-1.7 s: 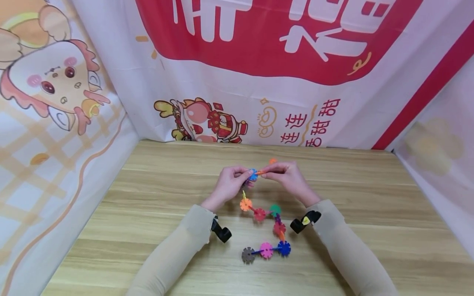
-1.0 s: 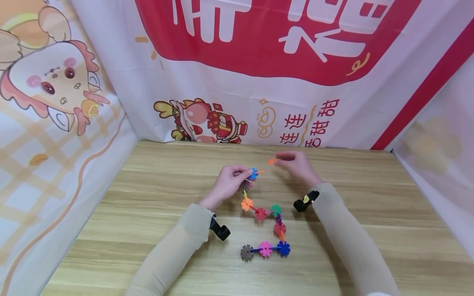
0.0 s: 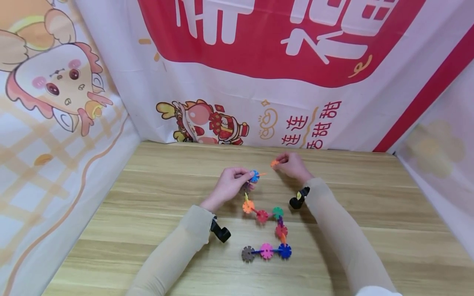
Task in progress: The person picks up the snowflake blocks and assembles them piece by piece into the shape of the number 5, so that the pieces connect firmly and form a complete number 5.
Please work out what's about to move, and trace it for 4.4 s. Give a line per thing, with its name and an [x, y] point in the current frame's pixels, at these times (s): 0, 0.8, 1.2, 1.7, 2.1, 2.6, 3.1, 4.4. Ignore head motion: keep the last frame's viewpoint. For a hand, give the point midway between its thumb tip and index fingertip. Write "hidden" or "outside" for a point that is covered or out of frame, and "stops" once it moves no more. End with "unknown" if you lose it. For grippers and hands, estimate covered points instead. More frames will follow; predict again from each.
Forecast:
multicolored snowflake block assembly: [264, 216] [263, 217] [263, 216] [263, 215] [264, 216] [262, 215] [261, 213] [258, 202]
orange snowflake block: [275, 164] [276, 163] [275, 165] [271, 172] [269, 173] [268, 173] [269, 169] [262, 164]
left hand: [251, 175] [250, 174] [250, 174] [250, 174] [251, 175] [251, 175] [251, 169] [245, 166]
right hand: [271, 164] [272, 161] [272, 163] [268, 169] [267, 170] [266, 171] [267, 167] [267, 231]

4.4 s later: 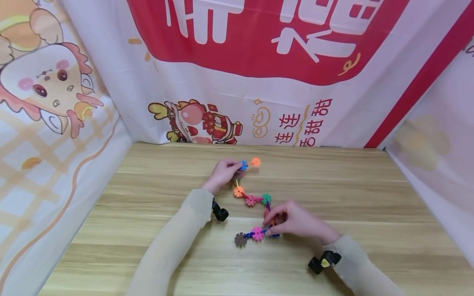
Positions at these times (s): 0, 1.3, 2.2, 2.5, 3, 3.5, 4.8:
multicolored snowflake block assembly: [253, 200] [257, 189] [257, 187] [256, 185] [254, 179] [253, 173] [254, 173]
orange snowflake block: [256, 163] hidden [253, 202] [255, 204] [253, 206] [240, 202] [231, 199]
left hand: [239, 165] [240, 174] [240, 186] [237, 186] [232, 165] [238, 157] [233, 150]
right hand: [262, 229] [263, 186] [266, 157] [267, 156] [268, 154] [256, 155] [263, 168]

